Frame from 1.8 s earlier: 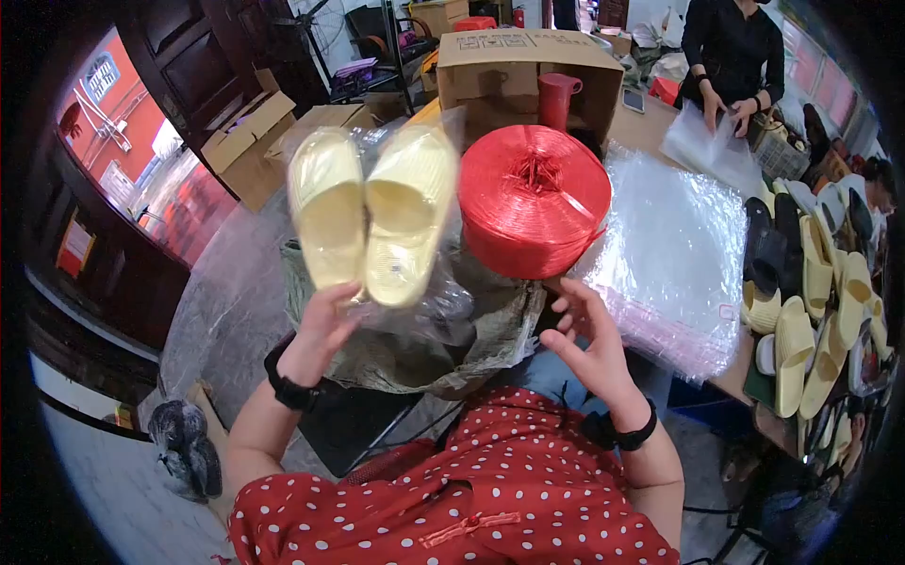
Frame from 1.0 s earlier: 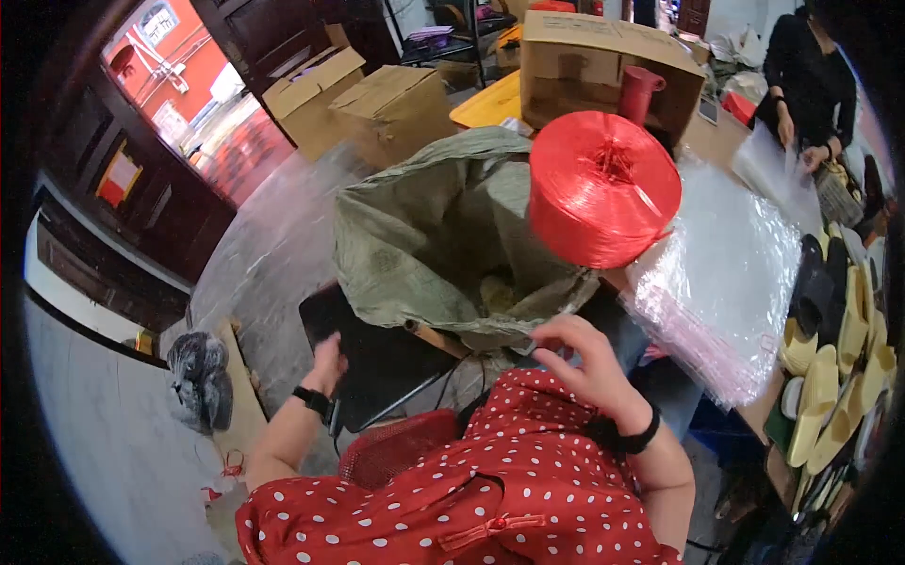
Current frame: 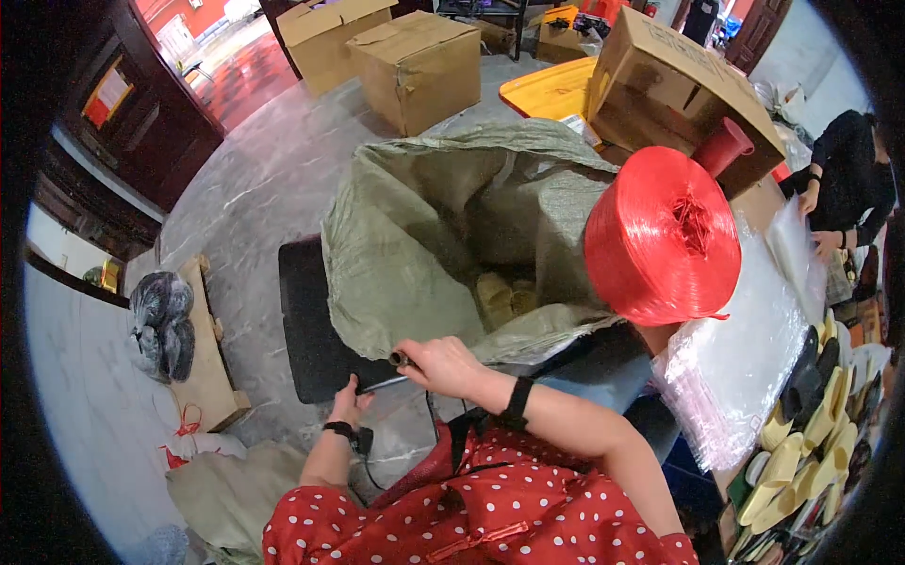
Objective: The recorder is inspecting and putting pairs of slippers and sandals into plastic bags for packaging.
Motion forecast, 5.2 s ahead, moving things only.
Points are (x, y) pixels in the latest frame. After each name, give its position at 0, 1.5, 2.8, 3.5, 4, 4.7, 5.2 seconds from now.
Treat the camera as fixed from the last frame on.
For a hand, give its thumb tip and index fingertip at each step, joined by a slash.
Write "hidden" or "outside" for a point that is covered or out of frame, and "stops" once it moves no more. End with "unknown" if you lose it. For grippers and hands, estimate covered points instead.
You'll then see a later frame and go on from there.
green woven sack: (460, 240) (454, 262) (482, 253) (478, 249) (482, 245) (485, 260) (477, 264)
black chair: (325, 322) (319, 243) stops
brown stick: (403, 360) (390, 161) (389, 134) (394, 128) (398, 125) (411, 154) hidden
left hand: (350, 373)/(362, 378) (305, 318)/(312, 312) (404, 167)/(401, 160) (391, 132)/(386, 135) (393, 125)/(396, 135) (405, 166)/(387, 165) (377, 354)/(367, 328)
right hand: (402, 369)/(404, 351) (503, 371)/(501, 357) (504, 408)/(484, 395) (495, 394)/(478, 383) (493, 388)/(478, 376) (502, 384)/(485, 371) (485, 413)/(469, 399)

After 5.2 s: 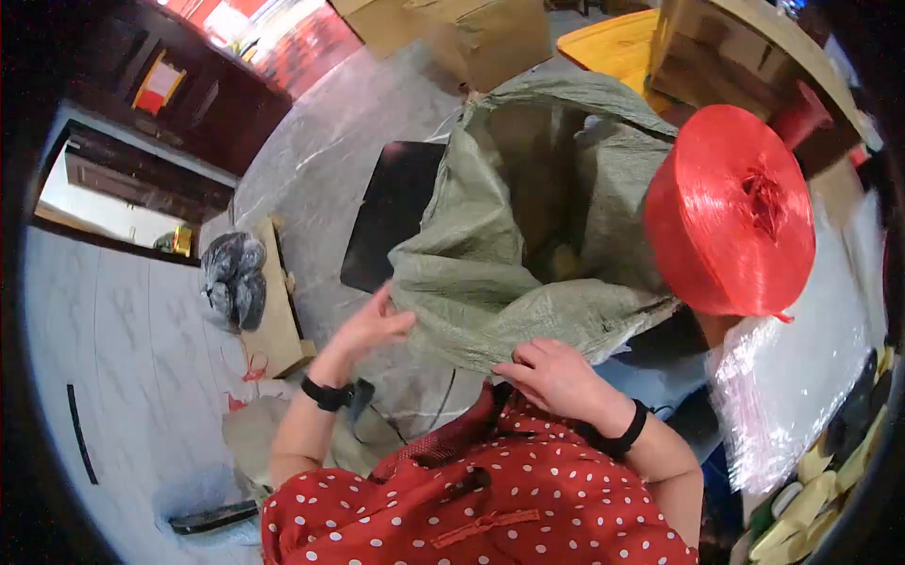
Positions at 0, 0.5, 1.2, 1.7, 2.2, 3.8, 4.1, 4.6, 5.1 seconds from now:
green woven sack: (523, 226) (577, 263) stops
left hand: (416, 316)/(411, 289) (462, 346)/(431, 319) (813, 407)/(830, 395) (754, 382)/(771, 375) (748, 397)/(766, 387) (769, 380)/(780, 373) (768, 378)/(779, 371) (768, 381)/(779, 373) (768, 389)/(781, 375)
right hand: (517, 385)/(502, 369) (724, 435)/(734, 413) (700, 532)/(692, 532) (628, 465)/(620, 457) (666, 487)/(657, 483) (841, 476)/(843, 476) unknown

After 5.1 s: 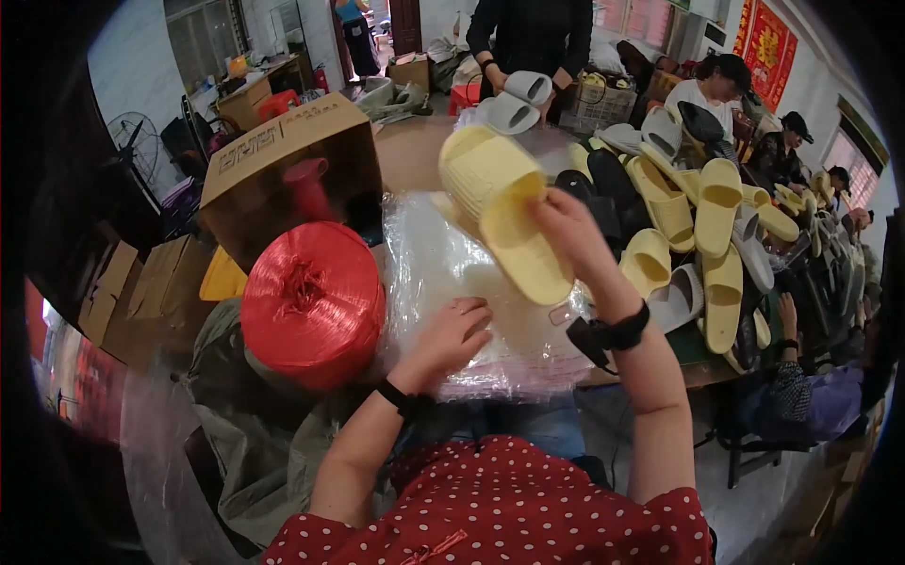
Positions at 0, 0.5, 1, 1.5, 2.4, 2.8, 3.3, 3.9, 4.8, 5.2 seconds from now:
pair of yellow slippers: (502, 212) (441, 307) (435, 303) (475, 296) (465, 283) (531, 270) (648, 361) (572, 392) (570, 398) (584, 403)
left hand: (487, 336)/(488, 315) (490, 352)/(482, 311) (497, 362)/(482, 324) (492, 351)/(488, 312) (490, 349)/(485, 334) (482, 358)/(487, 318) (496, 339)/(494, 322) (499, 350)/(500, 323) (502, 342)/(485, 324) (489, 345)/(491, 336)
right hand: (529, 203)/(521, 200) (465, 301)/(470, 289) (451, 305)/(436, 291) (479, 315)/(474, 291) (458, 272)/(475, 265) (544, 256)/(546, 257) (642, 345)/(643, 320) (571, 401)/(573, 368) (590, 397)/(595, 389) (602, 394)/(603, 384)

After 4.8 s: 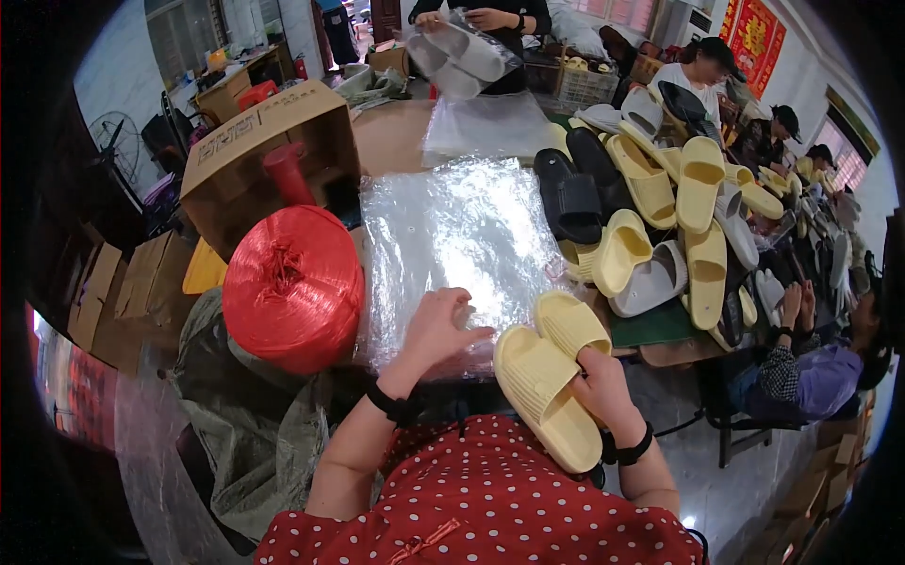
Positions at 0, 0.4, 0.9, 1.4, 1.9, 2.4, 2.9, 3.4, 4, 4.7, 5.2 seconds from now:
pair of yellow slippers: (554, 374) (569, 379) (528, 358) (475, 248) (462, 261) (471, 263) (494, 264) (237, 281) (256, 431) hidden hidden
clear plastic bag: (455, 264) (457, 267) (462, 269) (476, 270) (465, 286) (472, 288) (497, 289) (241, 287) (254, 428) hidden hidden
pair of yellow slippers: (699, 184) (699, 184) (699, 184) (699, 184) (699, 184) (699, 184) (699, 184) (699, 184) (699, 184) (709, 192) (747, 140)
left hand: (482, 319)/(465, 302) (470, 323)/(472, 314) (494, 334)/(503, 322) (475, 354)/(488, 349) (422, 301)/(401, 295) (465, 313)/(451, 295) (457, 334)/(467, 298) (325, 373)/(293, 343) (312, 355)/(331, 347) (454, 353)/(442, 311) (457, 353)/(445, 312)
right hand: (575, 373)/(580, 364) (587, 369)/(588, 359) (538, 348)/(545, 343) (474, 247)/(488, 237) (545, 295)/(552, 281) (514, 322)/(523, 290) (512, 315)/(515, 299) (485, 343)/(483, 311) (527, 316)/(527, 316) (701, 235)/(718, 220) (739, 183)/(752, 175)

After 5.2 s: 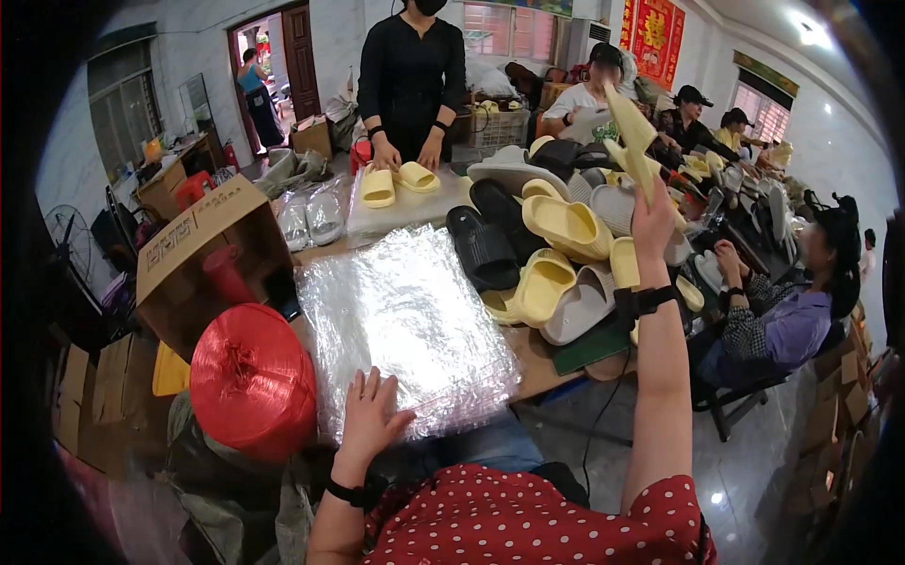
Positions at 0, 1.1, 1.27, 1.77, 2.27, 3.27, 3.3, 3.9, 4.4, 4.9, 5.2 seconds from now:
pair of yellow slippers: (633, 144) (351, 338) (360, 335) (370, 339) (512, 320) (469, 415) (470, 414) (414, 379) (396, 362) (394, 326) (381, 328)
left hand: (411, 416)/(391, 381) (408, 413)/(391, 379) (410, 416)/(392, 387) (417, 415)/(397, 383) (418, 401)/(401, 369) (409, 367)/(409, 361) (409, 367)/(411, 359) (445, 395)/(450, 383) (394, 398)/(400, 390) (410, 415)/(418, 409) (365, 408)/(359, 391)
right hand: (640, 186)/(652, 173) (393, 392)/(376, 361) (392, 390)/(378, 361) (374, 333)/(383, 321) (530, 314)/(525, 296) (509, 411)/(502, 397) (506, 411)/(501, 397) (443, 390)/(441, 380) (415, 370)/(418, 367) (405, 330)/(408, 326) (395, 359)/(404, 327)

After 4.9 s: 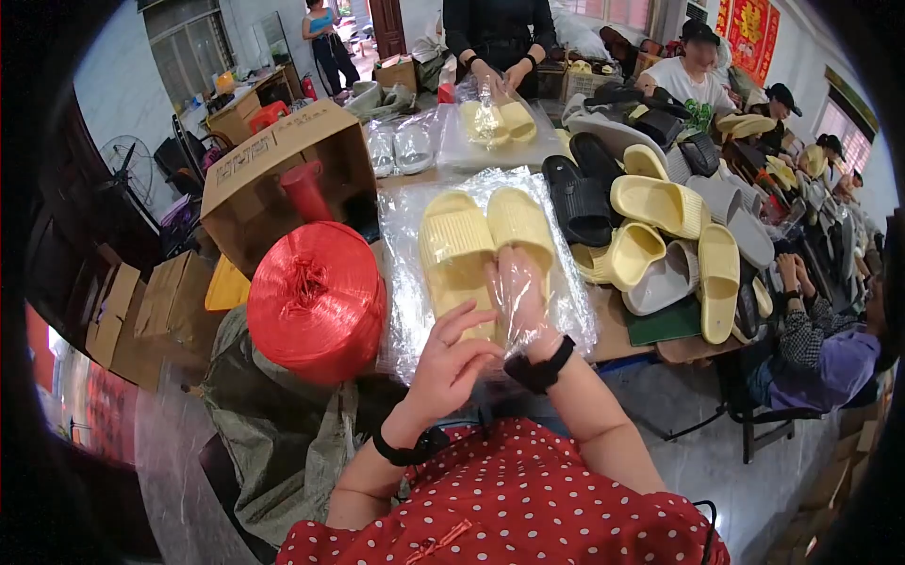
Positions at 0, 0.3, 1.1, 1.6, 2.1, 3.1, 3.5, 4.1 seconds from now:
clear plastic bag: (485, 275) (482, 275) (485, 280) (485, 279) (487, 276) (491, 272) (491, 273) (500, 258)
left hand: (485, 357)/(497, 352) (437, 343)/(435, 324) (409, 356)/(409, 323) (413, 381)/(421, 352) (415, 319)/(426, 330) (487, 340)/(478, 301) (469, 306)/(420, 284) (459, 309)/(460, 297)
right hand: (491, 269)/(494, 266) (477, 297)/(492, 265) (578, 326)/(574, 294) (579, 334)/(579, 328) (577, 289)/(577, 295) (523, 304)/(529, 284) (526, 302)/(539, 283) (539, 299)/(582, 264)

